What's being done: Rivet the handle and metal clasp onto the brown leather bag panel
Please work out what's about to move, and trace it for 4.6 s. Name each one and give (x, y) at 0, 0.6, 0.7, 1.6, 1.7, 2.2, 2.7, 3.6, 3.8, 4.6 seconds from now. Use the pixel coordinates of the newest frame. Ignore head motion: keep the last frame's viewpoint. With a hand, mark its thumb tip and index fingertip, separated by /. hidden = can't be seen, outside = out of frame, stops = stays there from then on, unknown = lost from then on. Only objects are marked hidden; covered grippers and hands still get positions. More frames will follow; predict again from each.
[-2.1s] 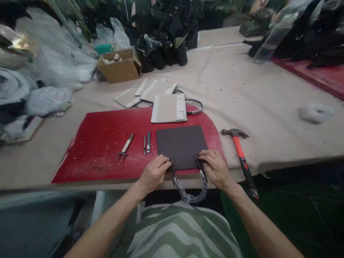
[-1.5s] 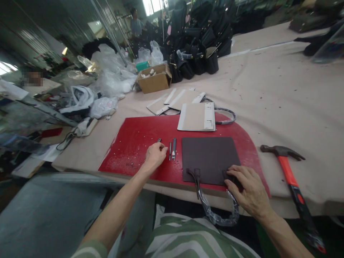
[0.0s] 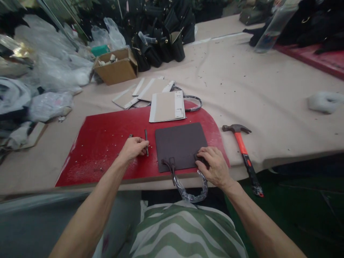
dark flat two-prong punch: (146, 141) (168, 145) (169, 147) (171, 154) (171, 153) (172, 154) (174, 153) (177, 152) (179, 152) (181, 152)
left hand: (149, 142)/(146, 147) (174, 149)/(169, 146) (175, 150)/(170, 147) (174, 156)/(175, 153) (175, 156)/(176, 153) (176, 157)/(177, 154) (178, 156)/(180, 153) (179, 157)/(181, 154) (180, 158)/(182, 154) (180, 159)/(183, 155)
right hand: (199, 160)/(198, 158) (198, 159)/(198, 157) (198, 159)/(198, 157) (198, 159)/(197, 157) (198, 159)/(197, 157) (198, 159)/(198, 157) (198, 159)/(198, 157) (241, 159)/(244, 154) (241, 155)/(241, 154) unknown

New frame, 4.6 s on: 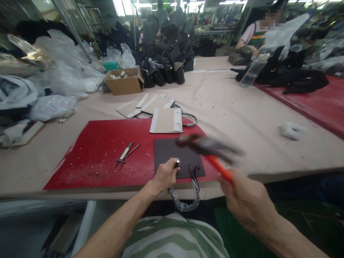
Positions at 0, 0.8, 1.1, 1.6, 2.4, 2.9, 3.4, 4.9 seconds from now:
claw hammer with orange and black handle: hidden (199, 155) (200, 154) (200, 154) (200, 155) (201, 153) (216, 168) (199, 155)
dark flat two-prong punch: (177, 162) (173, 165) (172, 164) (171, 164) (178, 162) (180, 161) (181, 162) (147, 142)
left hand: (176, 168)/(179, 165) (175, 168)/(177, 166) (174, 167)/(176, 165) (173, 167)/(176, 164) (179, 166)/(182, 164) (180, 167)/(182, 164) (180, 167)/(183, 165) (150, 147)/(149, 148)

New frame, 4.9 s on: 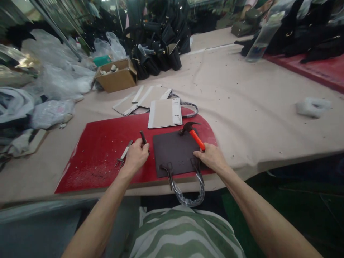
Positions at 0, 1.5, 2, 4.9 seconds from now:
claw hammer with orange and black handle: (202, 146) (202, 146) (201, 146) (248, 155)
dark flat two-prong punch: (144, 139) (144, 147) stops
left hand: (148, 144)/(147, 145) (176, 150)/(172, 150) (177, 154)/(177, 154) (142, 152)/(142, 155)
right hand: (196, 152)/(201, 153) (196, 150)/(201, 152) (196, 150)/(201, 152) (200, 164)/(202, 157)

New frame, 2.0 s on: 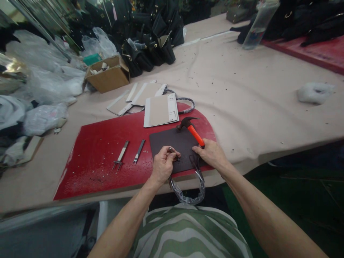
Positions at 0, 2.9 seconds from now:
claw hammer with orange and black handle: (200, 142) (249, 149)
left hand: (175, 153)/(175, 152) (139, 152)/(139, 155)
right hand: (195, 147)/(200, 148) (200, 161)/(202, 154)

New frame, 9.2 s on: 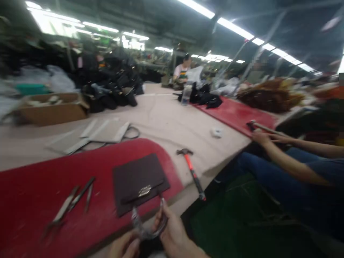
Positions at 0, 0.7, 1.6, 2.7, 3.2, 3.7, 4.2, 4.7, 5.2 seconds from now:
brown leather panel with metal clasp and beige backing: (140, 181) (138, 179) (140, 179) (145, 186) (146, 189) (150, 190) (146, 191) stops
fork-shaped metal punch: (63, 209) (62, 204) (66, 203) (106, 198) (109, 205) (109, 209) (107, 212) (105, 216) (106, 215)
right hand: (164, 202)/(161, 212) (159, 202)/(162, 208) (162, 200)/(165, 205) (170, 209)/(170, 215) (137, 222)/(128, 233) (136, 232)/(132, 243) (136, 230)/(133, 246) (135, 228)/(133, 245) (134, 229)/(132, 248)

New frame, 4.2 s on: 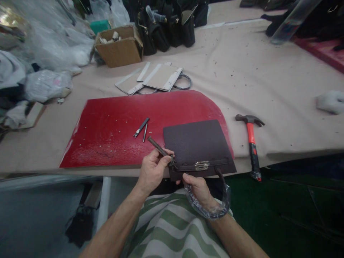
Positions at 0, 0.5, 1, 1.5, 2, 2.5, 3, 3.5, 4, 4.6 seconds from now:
brown leather panel with metal clasp and beige backing: (198, 148) (196, 148) (196, 148) (195, 148) (195, 146) (198, 142) (200, 128) (197, 132) stops
claw hammer with orange and black handle: (252, 140) (252, 140) (252, 140) (252, 140) (252, 140) (252, 140) (252, 140) (252, 140) (254, 140) (283, 114)
fork-shaped metal punch: (161, 150) (159, 152) (160, 151) (162, 150) (161, 148) (167, 145) (173, 126) (179, 136) stops
left hand: (171, 155)/(171, 153) (170, 157)/(170, 155) (170, 157)/(171, 155) (170, 157)/(172, 154) (170, 154)/(172, 152) (174, 152)/(176, 148) (176, 135)/(179, 133) (179, 144)/(182, 141) stops
right hand: (184, 174)/(179, 183) (183, 172)/(179, 181) (182, 173)/(178, 183) (181, 170)/(179, 182) (182, 171)/(181, 179) (183, 166)/(182, 173) (181, 146)/(181, 150) (196, 162)/(195, 166) (248, 145)/(255, 143) (263, 125)/(257, 133)

